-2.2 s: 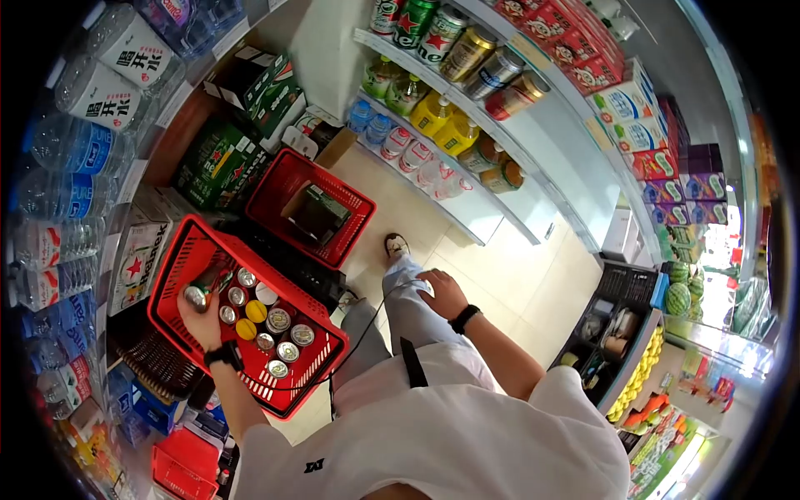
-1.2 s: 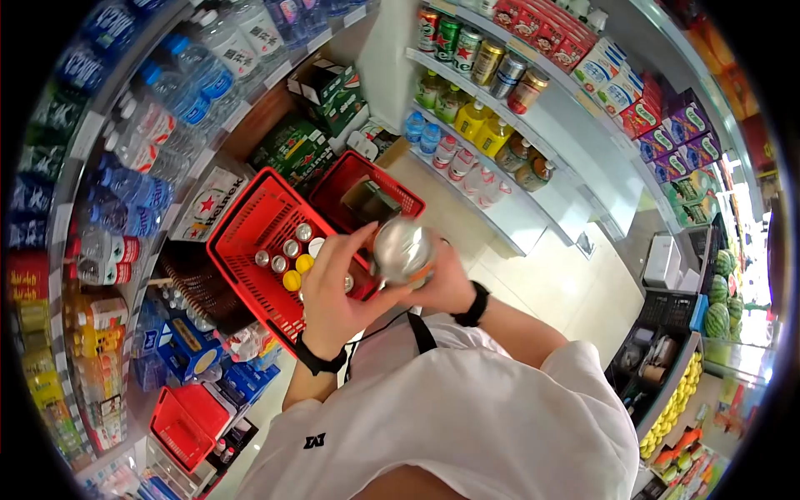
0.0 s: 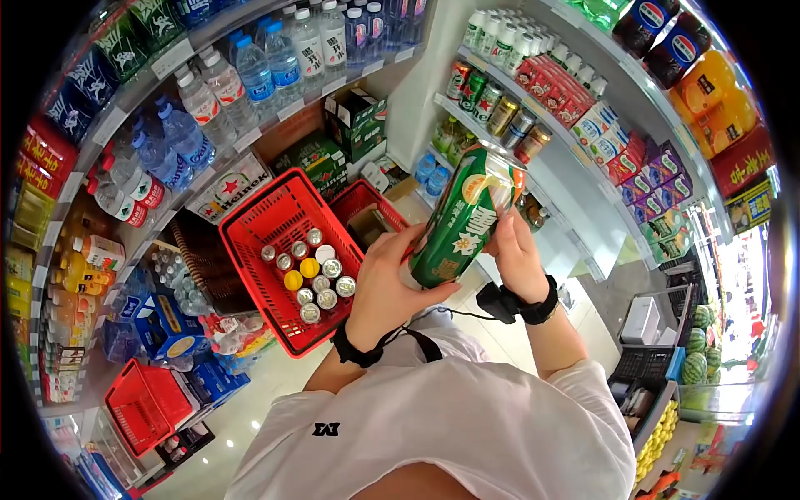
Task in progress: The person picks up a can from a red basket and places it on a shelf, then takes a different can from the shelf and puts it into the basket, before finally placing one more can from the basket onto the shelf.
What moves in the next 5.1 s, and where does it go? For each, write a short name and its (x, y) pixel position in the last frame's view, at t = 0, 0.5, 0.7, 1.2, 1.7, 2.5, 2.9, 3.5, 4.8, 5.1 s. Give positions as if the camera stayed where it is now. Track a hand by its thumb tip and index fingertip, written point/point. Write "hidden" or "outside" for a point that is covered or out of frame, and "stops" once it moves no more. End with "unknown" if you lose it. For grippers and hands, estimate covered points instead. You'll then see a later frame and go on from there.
tall green Sprite can: (465, 215) (474, 217) (508, 203) (554, 175) (548, 162) stops
left hand: (453, 281)/(425, 226) (436, 262)/(427, 224) (400, 259)/(395, 239) (356, 252)/(348, 249) (376, 232)/(368, 230) (377, 242)/(369, 238) (359, 258)/(352, 252) (324, 277)/(316, 272) (317, 318)/(298, 303) (321, 315)/(304, 300)
right hand: (490, 214)/(479, 191) (468, 231)/(480, 200) (497, 213)/(509, 196) (543, 176)/(563, 164) (542, 163)/(551, 158) (539, 160)/(552, 157) (537, 155)/(556, 155) (483, 259)/(497, 241) (448, 309)/(448, 298) (443, 306)/(443, 295)

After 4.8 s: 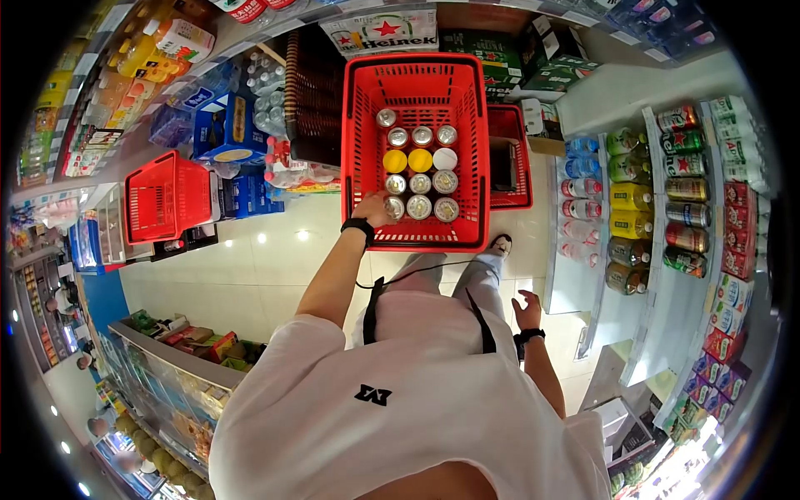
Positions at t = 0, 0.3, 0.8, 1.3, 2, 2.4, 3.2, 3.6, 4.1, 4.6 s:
left hand: (395, 219)/(385, 189) (400, 218)/(393, 189) (401, 221)/(399, 192) (400, 220)/(397, 194) (399, 222)/(398, 192) (389, 217)/(393, 192) (392, 206)/(393, 179) (397, 217)/(397, 188) (399, 220)/(396, 184) (401, 115)/(391, 110)
right hand: (512, 298)/(520, 288) (511, 292)/(518, 283) (511, 299)/(519, 292) (509, 301)/(516, 294) (509, 302)/(516, 296) (509, 304)/(516, 296) (507, 297)/(514, 290) (509, 311)/(516, 306) stops

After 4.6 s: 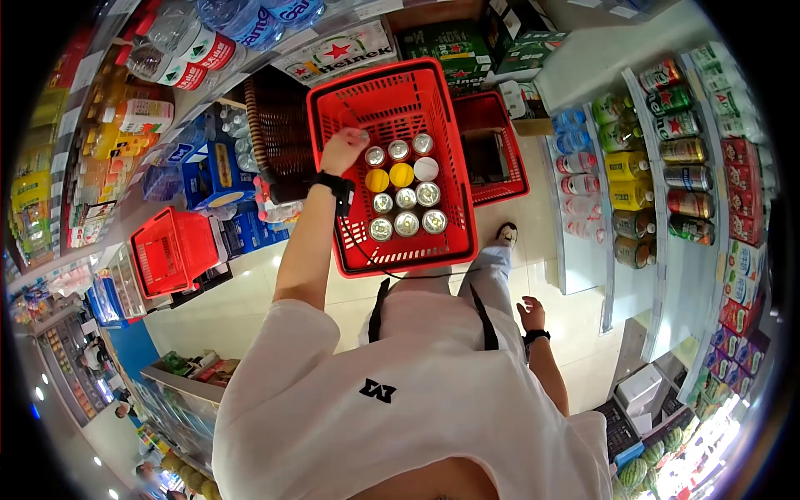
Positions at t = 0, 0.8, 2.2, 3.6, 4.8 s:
short red drink can: (360, 139) (365, 129) (627, 283) (684, 252) (684, 252)
left hand: (368, 138)/(359, 133) (374, 131)/(359, 123) (555, 254)/(567, 234) (570, 216)/(574, 201) (376, 146)/(361, 134)
right hand: (517, 301)/(523, 294) (523, 299)/(529, 291) (605, 289)/(635, 266) (673, 245)/(686, 253) (541, 293)/(549, 283)

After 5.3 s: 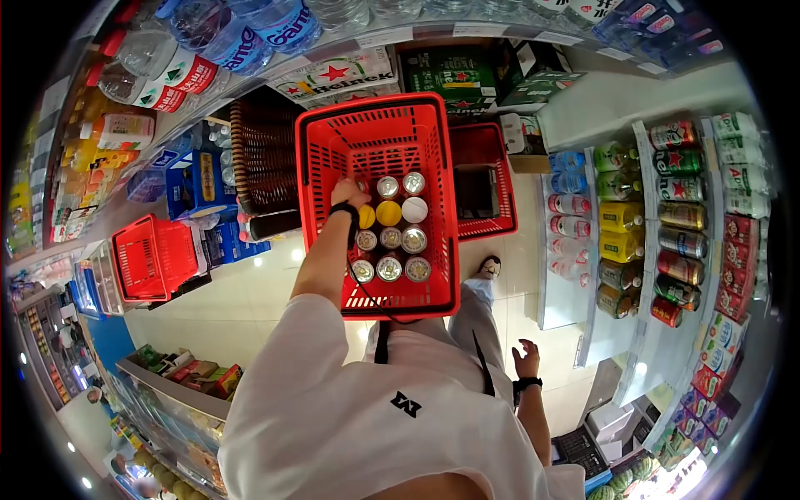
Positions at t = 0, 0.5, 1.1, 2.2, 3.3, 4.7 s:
short red drink can: (361, 189) (373, 249) (581, 348) (661, 332) (667, 316) hidden
left hand: (367, 199)/(353, 177) (376, 247)/(356, 213) (573, 357)/(593, 316) (574, 319)/(581, 292) (562, 318)/(565, 293) (497, 337)/(486, 308)
right hand: (512, 346)/(520, 336) (512, 295)/(517, 279) (550, 342)/(587, 320) (660, 323)/(670, 334) (665, 311)/(669, 310) (625, 292)/(642, 284)

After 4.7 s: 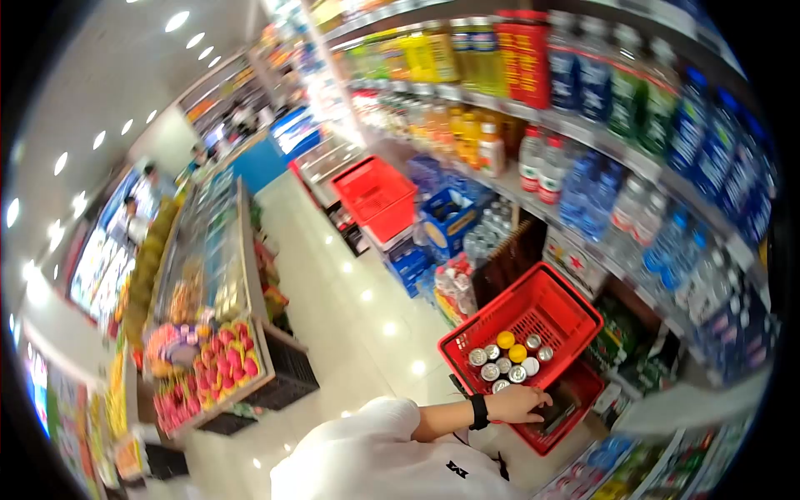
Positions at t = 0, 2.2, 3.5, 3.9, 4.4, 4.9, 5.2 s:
short red drink can: (532, 343) (527, 339) (538, 421) (519, 491) outside outside outside
left hand: (540, 417)/(548, 400) (528, 349)/(537, 334) (528, 434)/(553, 415) (516, 446)/(539, 444) (528, 437)/(542, 436) (552, 443)/(565, 439) (553, 441)/(566, 436)
right hand: (592, 499)/outside (474, 498)/outside (520, 425)/(555, 420) (506, 479)/(531, 494) outside outside outside

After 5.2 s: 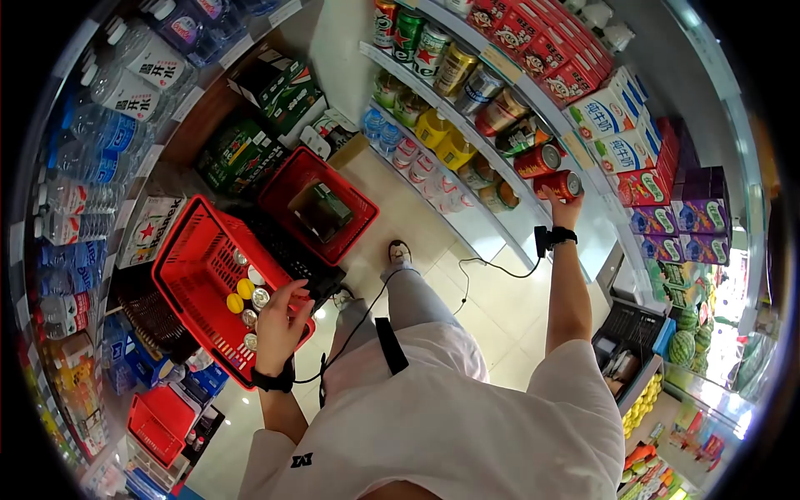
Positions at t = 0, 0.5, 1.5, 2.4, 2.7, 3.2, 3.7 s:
short red drink can: (240, 256) (240, 256) (230, 259) (448, 284) (582, 243) (582, 191) (579, 173)
left hand: (308, 301)/(303, 279) (272, 315)/(262, 299) (245, 259)/(227, 251) (395, 312)/(376, 278) (419, 284)/(410, 265) (393, 298)/(386, 285) (374, 319)/(366, 307)
right hand: (544, 183)/(570, 176) (545, 184)/(561, 176) (454, 302)/(469, 294) (428, 296)/(460, 258) (560, 243)/(594, 231) (566, 191)/(581, 182) (562, 185)/(575, 168)

